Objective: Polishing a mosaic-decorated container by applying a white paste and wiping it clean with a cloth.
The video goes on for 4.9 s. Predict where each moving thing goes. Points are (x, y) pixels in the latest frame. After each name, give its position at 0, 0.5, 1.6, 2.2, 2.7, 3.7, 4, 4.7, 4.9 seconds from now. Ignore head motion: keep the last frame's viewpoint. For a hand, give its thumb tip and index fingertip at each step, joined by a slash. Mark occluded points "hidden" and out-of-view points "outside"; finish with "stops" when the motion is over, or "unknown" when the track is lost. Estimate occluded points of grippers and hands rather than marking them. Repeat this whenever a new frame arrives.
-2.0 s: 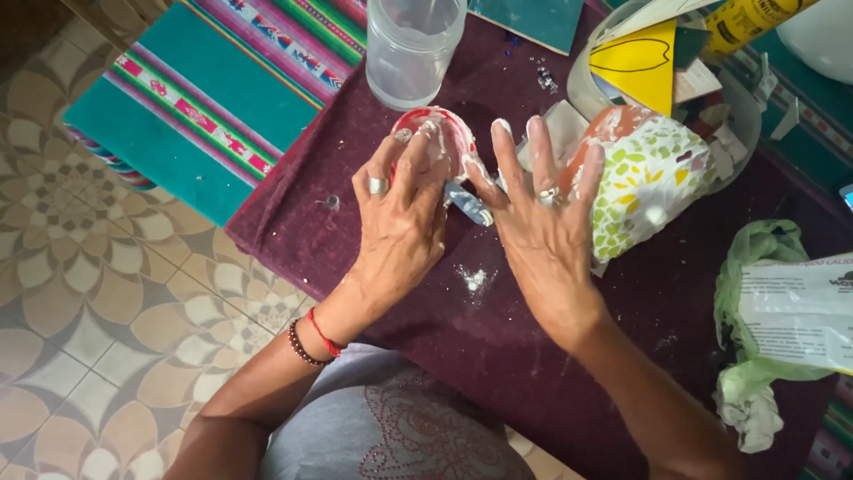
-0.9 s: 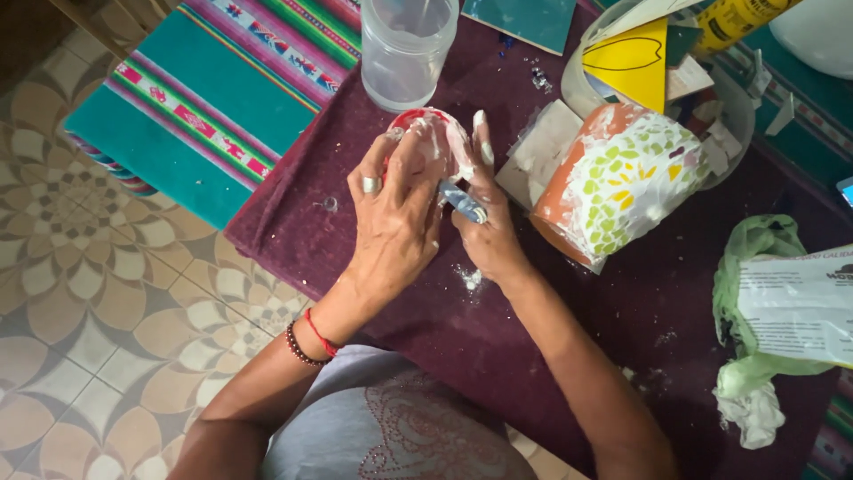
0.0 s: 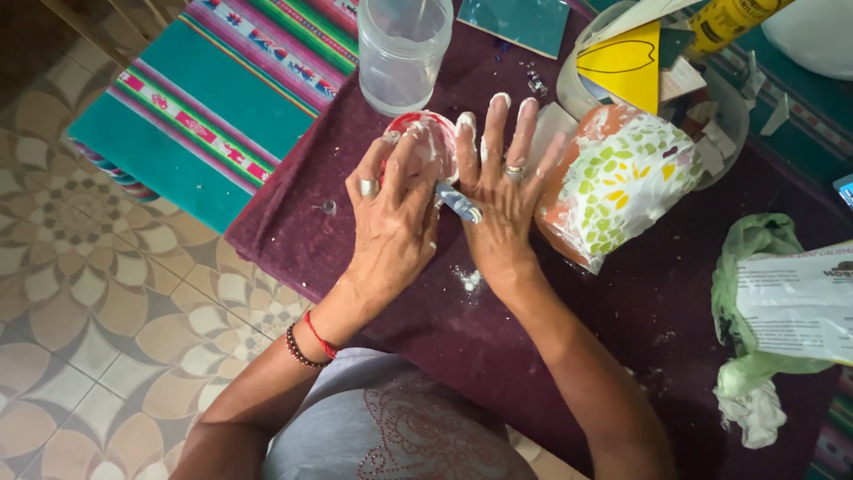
left hand: (438, 190)/(436, 170) (438, 190)/(437, 175) (606, 247)/(636, 211) (546, 247)/(580, 196) (530, 247)/(553, 195) (555, 259)/(575, 211) (550, 254)/(572, 208) (548, 261)/(570, 209) (545, 268)/(571, 216)
right hand: (440, 147)/(460, 119) (489, 186)/(459, 153) (644, 272)/(657, 203) (598, 280)/(604, 224) (563, 263)/(566, 219) (599, 299)/(584, 244) (657, 210)/(639, 144) (641, 197)/(604, 145) (703, 206)/(644, 185)

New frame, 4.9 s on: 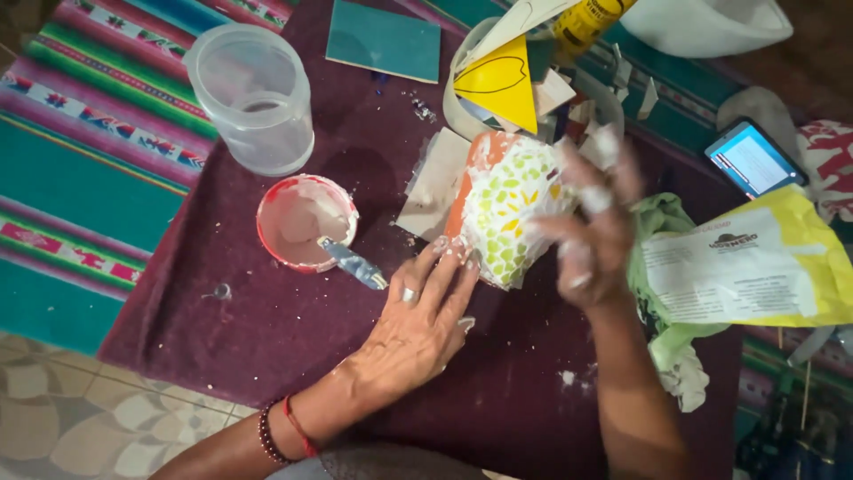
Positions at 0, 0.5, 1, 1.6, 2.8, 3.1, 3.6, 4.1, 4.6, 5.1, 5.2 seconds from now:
white cloth: (684, 379) (684, 379) (684, 379) (684, 379) (684, 379) (684, 379) (684, 379) (668, 368) (646, 352) (610, 327) (600, 306)
left hand: (464, 315)/(474, 264) (478, 321)/(480, 265) (500, 324)/(492, 250) (499, 331)/(486, 260) (527, 327)/(520, 254) (517, 313)/(512, 254) (576, 365)/(595, 345) (700, 380)/(707, 386) (749, 414)/(756, 442) (640, 355)/(629, 324) (605, 321)/(610, 307)
right hand: (583, 254)/(532, 226) (541, 306)/(493, 259) (547, 307)/(513, 260) (570, 300)/(519, 252) (549, 320)/(528, 279) (562, 316)/(537, 275) (605, 312)/(609, 302) (692, 392)/(712, 380) (742, 424)/(764, 423) (667, 328)/(657, 314) (648, 293)/(641, 273)

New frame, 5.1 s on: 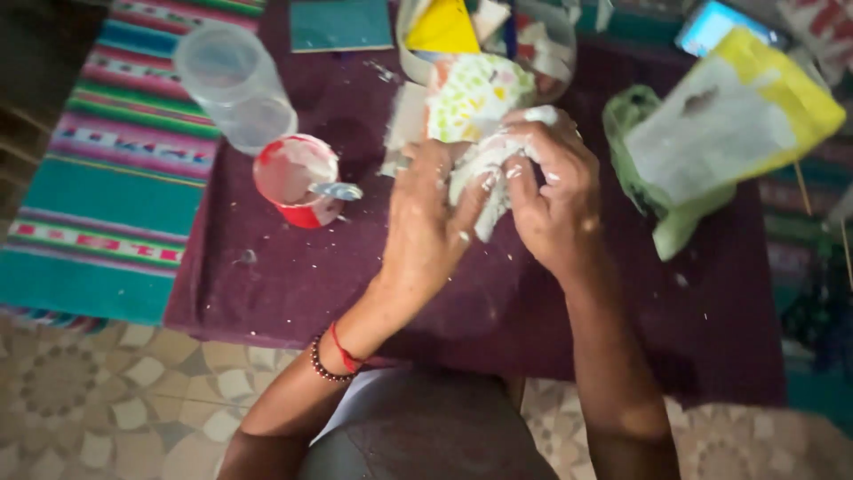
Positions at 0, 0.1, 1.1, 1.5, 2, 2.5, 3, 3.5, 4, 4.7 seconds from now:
mosaic-decorated terracotta pot: (477, 109) (477, 109) (477, 109) (477, 109) (477, 109) (477, 109) (477, 109) (477, 109) (477, 109) (389, 108)
white cloth: (486, 173) (469, 160) (443, 189) (469, 205) (450, 172) (440, 188) (379, 210) (381, 187) (361, 177) (385, 196)
left hand: (495, 176)/(475, 152) (456, 160)/(456, 146) (423, 182)/(411, 192) (450, 232)/(444, 209) (408, 203)/(380, 187) (382, 223)/(378, 208) (369, 238)/(327, 197) (384, 225)/(360, 176) (366, 230)/(346, 176) (391, 228)/(361, 177)
right hand: (522, 148)/(501, 136) (496, 125)/(479, 109) (470, 200)/(450, 144) (553, 177)/(548, 180) (592, 57)/(589, 82) (548, 85)/(554, 84) (410, 209)/(409, 218) (403, 200)/(402, 196) (387, 189)/(385, 176) (417, 217)/(410, 191)

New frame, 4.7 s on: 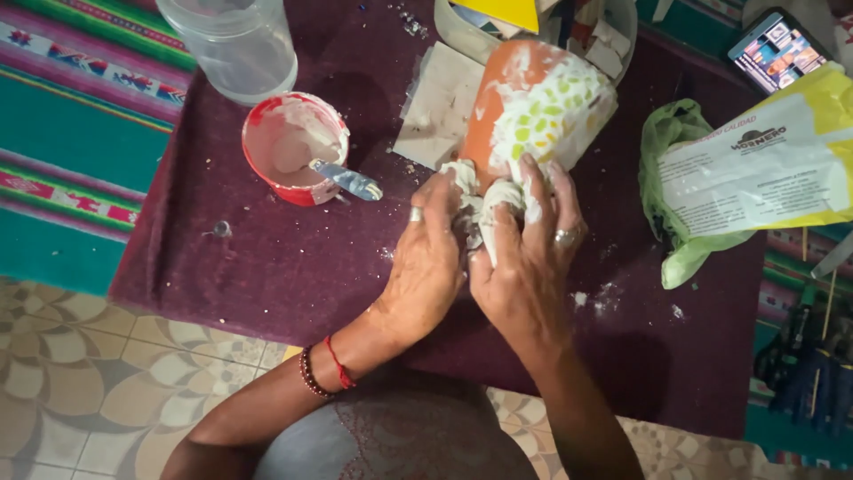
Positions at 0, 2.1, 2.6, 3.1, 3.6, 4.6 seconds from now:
mosaic-decorated terracotta pot: (537, 113) (497, 121) stops
white cloth: (477, 205) (497, 202) (488, 194) (494, 202) stops
left hand: (455, 231)/(444, 166) (457, 151)/(464, 83) (449, 164)/(451, 77) (465, 153)/(461, 77) (455, 160)/(460, 80) (457, 164)/(456, 81)
right hand: (497, 233)/(500, 203) (497, 228)/(509, 219) (491, 203)/(491, 208) (506, 217)/(514, 213) (515, 214)/(538, 216) (514, 217)/(525, 207)

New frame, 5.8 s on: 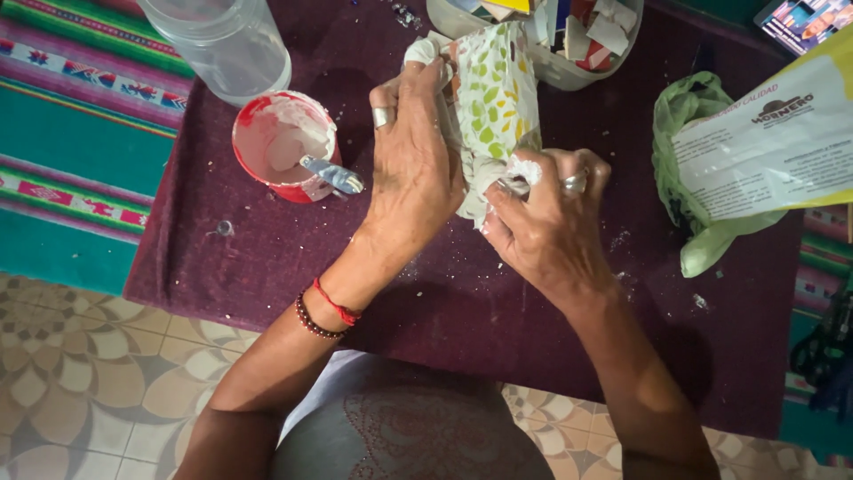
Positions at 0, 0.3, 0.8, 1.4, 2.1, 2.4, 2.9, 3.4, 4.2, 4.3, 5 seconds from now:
white cloth: (478, 181) (476, 180) (472, 171) (472, 173) (481, 198) (486, 197) (485, 195) (470, 203) (501, 239) (488, 222) (458, 163)
left hand: (442, 146)/(433, 67) (446, 137)/(435, 64) (442, 143)/(435, 65) (446, 145)/(430, 66) (461, 142)/(436, 64) (449, 151)/(436, 63) (459, 145)/(434, 62) (476, 135)/(436, 67) (465, 220)/(462, 199) (459, 207)/(453, 188) (446, 139)/(433, 106)
right hand: (492, 201)/(491, 189) (488, 201)/(486, 189) (481, 199)/(477, 183) (479, 201)/(480, 181) (500, 218)/(517, 212) (507, 217)/(527, 212) (507, 205)/(516, 204) (482, 217)/(481, 218) (523, 216)/(542, 239) (513, 198)/(530, 216) (460, 193)/(470, 199)

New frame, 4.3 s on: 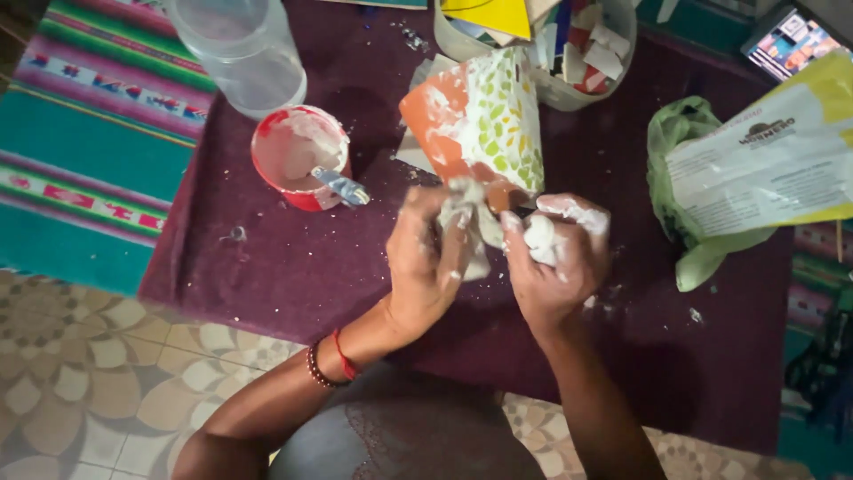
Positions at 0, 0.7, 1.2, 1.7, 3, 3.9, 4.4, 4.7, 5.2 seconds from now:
white cloth: (490, 232) (463, 177) (469, 184) (467, 194) (463, 202) stops
left hand: (464, 217)/(459, 199) (453, 154)/(441, 124) (467, 133)/(470, 93) (444, 123)/(460, 87) (433, 174)/(451, 125) (440, 192)/(427, 140) (445, 195)/(422, 143) (451, 203)/(422, 148) (444, 198)/(405, 136)
right hand: (514, 210)/(530, 227) (465, 204)/(474, 210) (462, 211)/(470, 217) (458, 212)/(465, 216) (454, 215)/(465, 219) (460, 222)/(469, 230) (459, 224)/(467, 231) (465, 224)/(467, 233) (458, 232)/(467, 239)

